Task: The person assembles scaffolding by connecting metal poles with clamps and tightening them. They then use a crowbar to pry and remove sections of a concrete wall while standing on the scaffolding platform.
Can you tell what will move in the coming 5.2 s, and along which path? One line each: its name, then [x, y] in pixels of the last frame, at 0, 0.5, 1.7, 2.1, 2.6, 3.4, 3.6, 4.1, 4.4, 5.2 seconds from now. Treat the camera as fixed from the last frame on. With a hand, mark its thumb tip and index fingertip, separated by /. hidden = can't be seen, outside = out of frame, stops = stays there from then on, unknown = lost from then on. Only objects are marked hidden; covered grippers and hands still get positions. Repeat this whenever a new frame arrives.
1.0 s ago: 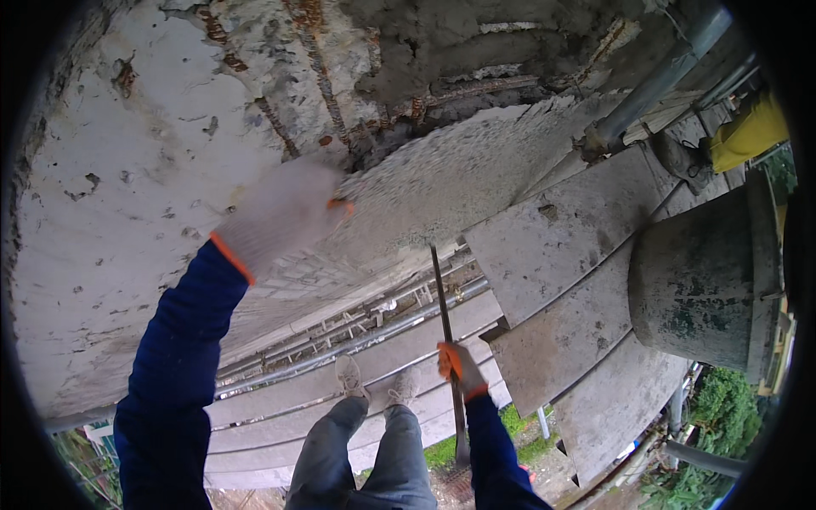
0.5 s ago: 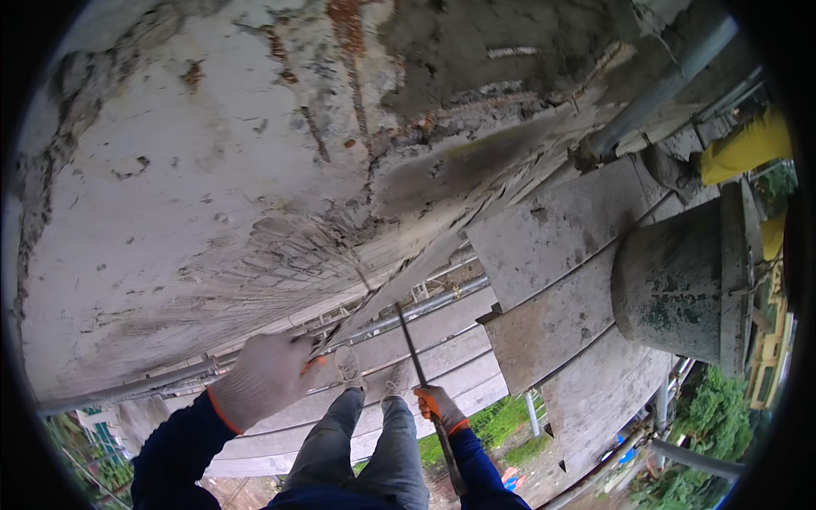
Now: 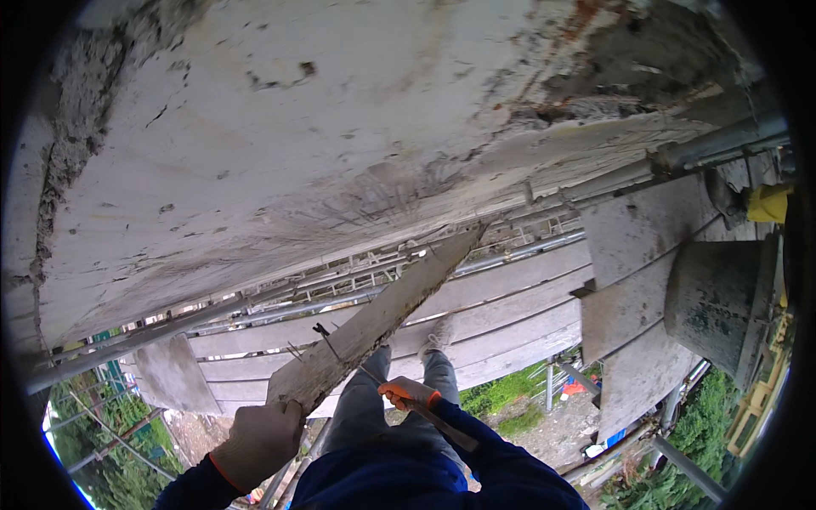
metal crowbar: [411, 403] [376, 370] [484, 411] [460, 395] [457, 392] [456, 390] [456, 389] [457, 392] [456, 396] [457, 411]
cement-coated wooden board with nails: [377, 319] [326, 297] [364, 254] [365, 244] [374, 244] hidden hidden hidden hidden hidden
left hand: [301, 426]/[291, 416] [221, 382]/[208, 380] [308, 281]/[307, 282] [332, 265]/[330, 267] [345, 260]/[343, 261] [338, 329]/[338, 328] [342, 377]/[339, 374] [350, 392]/[349, 392] [345, 392]/[346, 394] [368, 387]/[356, 373]
right hand: [381, 388]/[387, 396] [368, 379]/[377, 386] [475, 418]/[477, 423] [456, 418]/[455, 422] [450, 416]/[447, 421] [452, 413]/[449, 418] [453, 413]/[450, 418] [453, 414]/[449, 419] [452, 417]/[450, 423] [445, 423]/[449, 427]

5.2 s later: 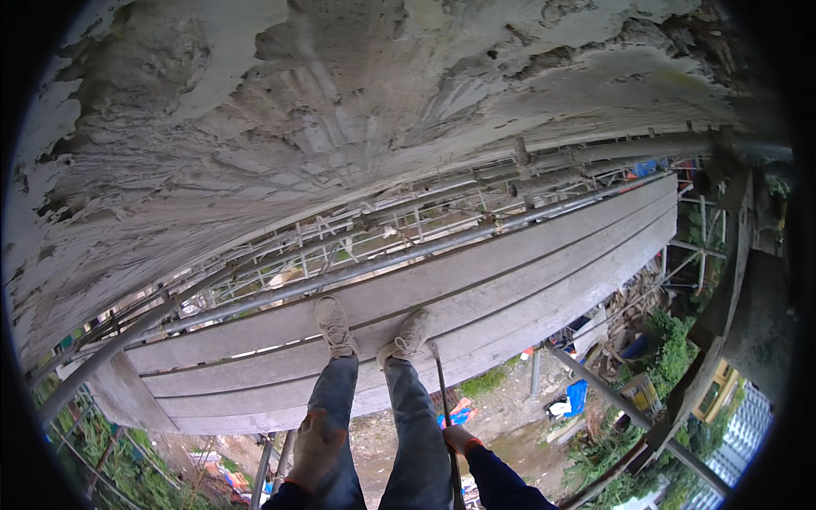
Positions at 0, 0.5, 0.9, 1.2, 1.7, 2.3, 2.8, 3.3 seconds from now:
metal crowbar: [447, 423] [450, 420] [447, 414] [445, 406] [451, 387] [471, 430] outside hidden
left hand: [339, 435]/[319, 414] [343, 433]/[327, 413] [341, 430]/[327, 414] [338, 423]/[325, 411] [341, 408]/[331, 399] [293, 428]/[298, 422] [257, 380]/[258, 384] [25, 229]/[74, 144]
right hand: [435, 440]/[440, 444] [438, 435]/[438, 434] [431, 430]/[437, 433] [429, 417]/[434, 425] [438, 417]/[437, 413] [459, 464]/[466, 475] outside unknown

